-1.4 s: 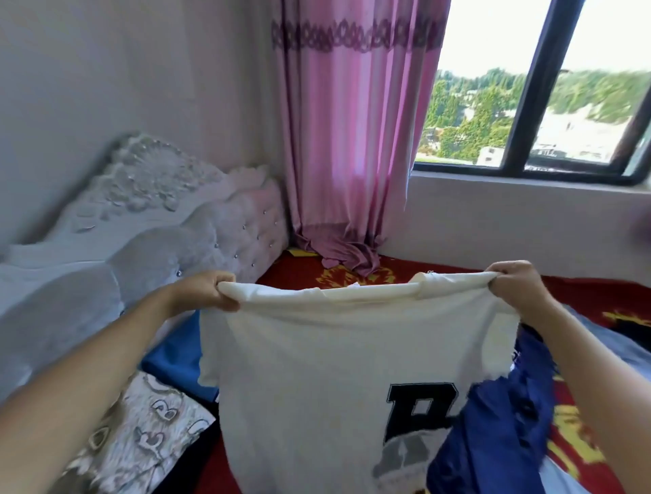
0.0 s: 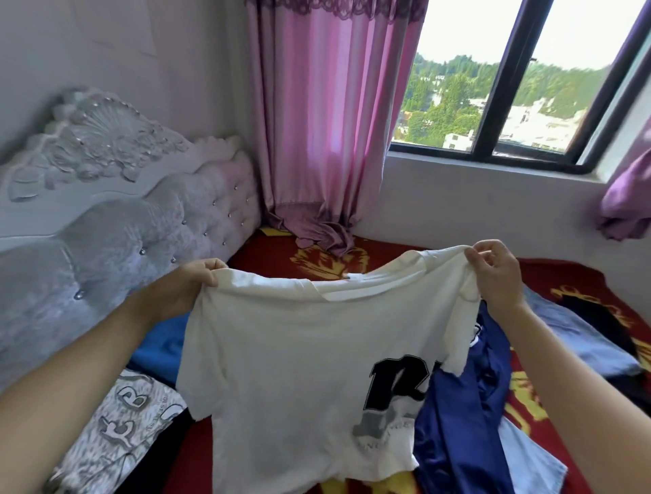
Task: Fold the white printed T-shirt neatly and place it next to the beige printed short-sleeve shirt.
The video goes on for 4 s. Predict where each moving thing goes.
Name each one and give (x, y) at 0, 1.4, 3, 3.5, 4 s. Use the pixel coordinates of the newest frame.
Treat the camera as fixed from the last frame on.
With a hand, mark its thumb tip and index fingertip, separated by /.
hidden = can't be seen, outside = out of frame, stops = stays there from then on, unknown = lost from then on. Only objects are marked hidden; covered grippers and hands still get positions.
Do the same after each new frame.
white printed T-shirt: (320, 382) (317, 377) (327, 391) (322, 423) (315, 463)
left hand: (223, 288)/(226, 281) (221, 246)/(215, 250) (207, 464)/(215, 463) unknown
right hand: (466, 247)/(470, 251) (447, 262)/(449, 267) outside unknown

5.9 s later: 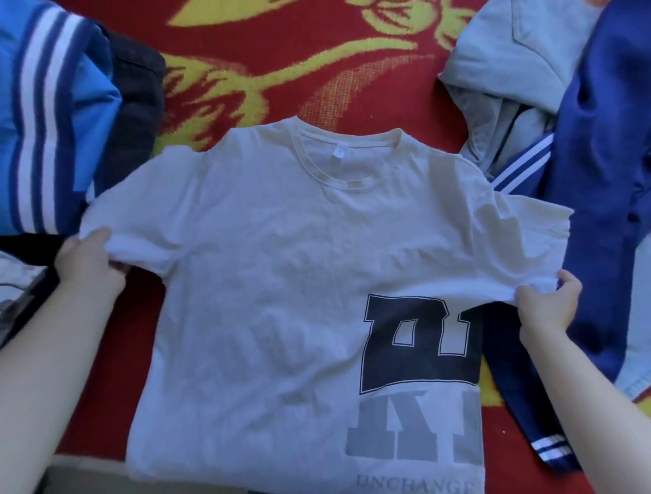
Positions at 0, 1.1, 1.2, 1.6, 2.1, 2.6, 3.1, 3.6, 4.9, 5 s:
white printed T-shirt: (320, 311) (325, 317) (327, 317) (334, 319) (339, 305) (335, 298) (334, 299) (326, 309) (317, 359) (316, 357)
left hand: (112, 223)/(119, 225) (259, 267)/(246, 239) (279, 268)/(267, 248) (390, 239)/(374, 205) (366, 238)/(376, 228) (308, 187)/(301, 163) (245, 151)/(249, 144) (179, 179)/(182, 180) (220, 216)/(223, 206) (216, 217)/(220, 204)
right hand: (527, 287)/(560, 270) (463, 305)/(467, 265) (462, 300)/(448, 274) (450, 263)/(453, 264) (469, 188)/(461, 186) (408, 283)/(417, 253) (466, 185)/(470, 162) (511, 230)/(510, 229) (441, 254)/(445, 240) (452, 255)/(449, 241)

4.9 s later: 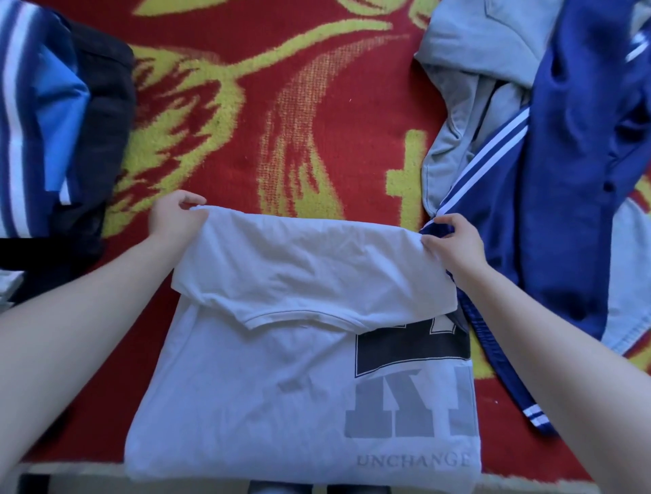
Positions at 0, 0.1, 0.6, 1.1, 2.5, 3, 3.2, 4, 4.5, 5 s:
white printed T-shirt: (310, 346) (309, 344) (306, 341) (304, 343) (304, 353) (314, 398) (313, 401) (313, 438) (323, 426) (225, 441)
left hand: (202, 210)/(205, 200) (199, 211)/(202, 198) (189, 213)/(186, 203) (182, 221)/(186, 206) (191, 257)/(189, 255) (176, 441)/(181, 416) (217, 360)/(207, 319) (121, 438)/(122, 439) (172, 449)/(171, 406) (147, 436)/(147, 414)
right hand: (427, 234)/(430, 220) (437, 234)/(434, 221) (434, 233)/(442, 224) (427, 238)/(422, 235) (454, 246)/(459, 249) (429, 413)/(452, 407) (431, 343)/(425, 319) (487, 451)/(489, 454) (451, 426)/(496, 400) outside/(233, 489)

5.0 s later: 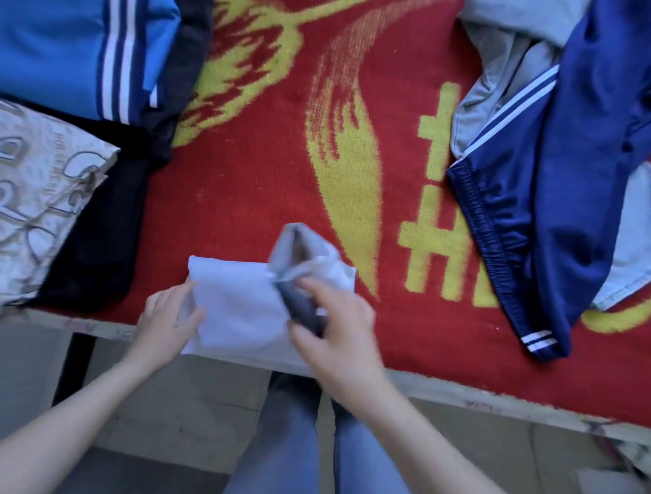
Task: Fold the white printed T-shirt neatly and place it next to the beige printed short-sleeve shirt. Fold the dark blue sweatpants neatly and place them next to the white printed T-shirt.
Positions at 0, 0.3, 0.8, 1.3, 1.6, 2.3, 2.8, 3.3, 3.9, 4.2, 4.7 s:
white printed T-shirt: (264, 300) (258, 306) (264, 295) (278, 292) (278, 266) outside (31, 169) (46, 130) stops
left hand: (197, 302)/(197, 289) (185, 281)/(186, 285) (222, 327)/(223, 281) (189, 327)/(217, 290) (169, 330)/(181, 289) outside outside outside (446, 127)/(464, 59) (645, 350)/(634, 264) (508, 289)/(502, 250)
right hand: (291, 322)/(281, 297) (244, 328)/(244, 303) (308, 387)/(285, 335) (340, 334)/(319, 323) (344, 285)/(321, 274) outside outside (228, 18)/outside outside outside outside

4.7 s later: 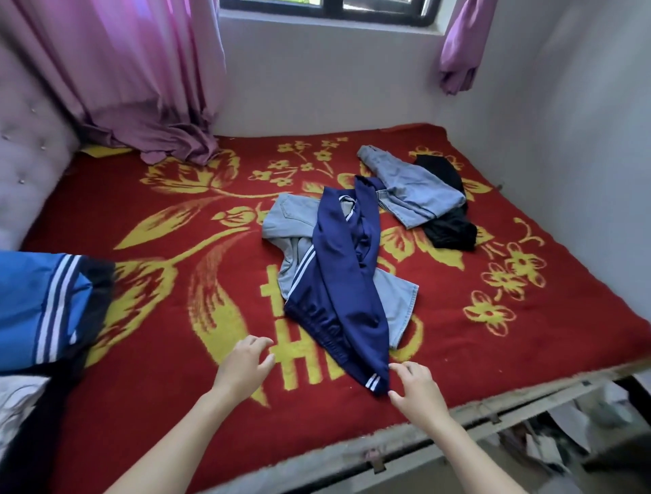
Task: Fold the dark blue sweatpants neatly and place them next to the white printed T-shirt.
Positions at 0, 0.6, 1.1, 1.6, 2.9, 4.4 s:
dark blue sweatpants with white stripes: (341, 275) (341, 275) (344, 270) (356, 234) (259, 97) (282, 348)
left hand: (273, 346)/(273, 333) (283, 357)/(278, 345) (310, 362)/(302, 353) (337, 310)/(310, 270) outside (249, 420)/(247, 414)
right hand: (387, 384)/(388, 356) (379, 417)/(363, 388) (393, 386)/(386, 384) (384, 269)/(375, 269) outside (372, 342)/(378, 331)

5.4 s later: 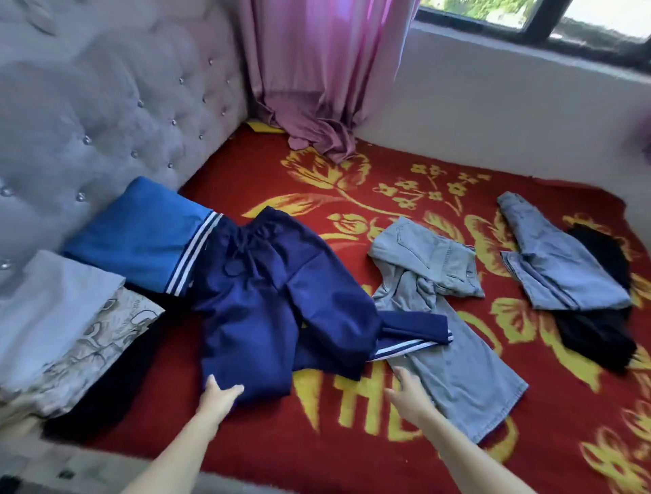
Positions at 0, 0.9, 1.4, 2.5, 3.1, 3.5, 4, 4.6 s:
dark blue sweatpants with white stripes: (280, 300) (280, 300) (288, 298) (286, 295) (328, 325) (341, 331) (345, 333) (357, 331)
left hand: (247, 390)/(213, 382) (259, 398)/(242, 385) (263, 381)/(250, 369) (328, 312)/(332, 311) (336, 411)/(323, 406) (362, 460)/(350, 459) (389, 456)/(389, 466) (365, 449)/(366, 459)
right hand: (386, 391)/(391, 368) (363, 367)/(374, 348) (356, 340)/(356, 340) (396, 389)/(397, 391) (460, 459)/(478, 438) outside outside outside

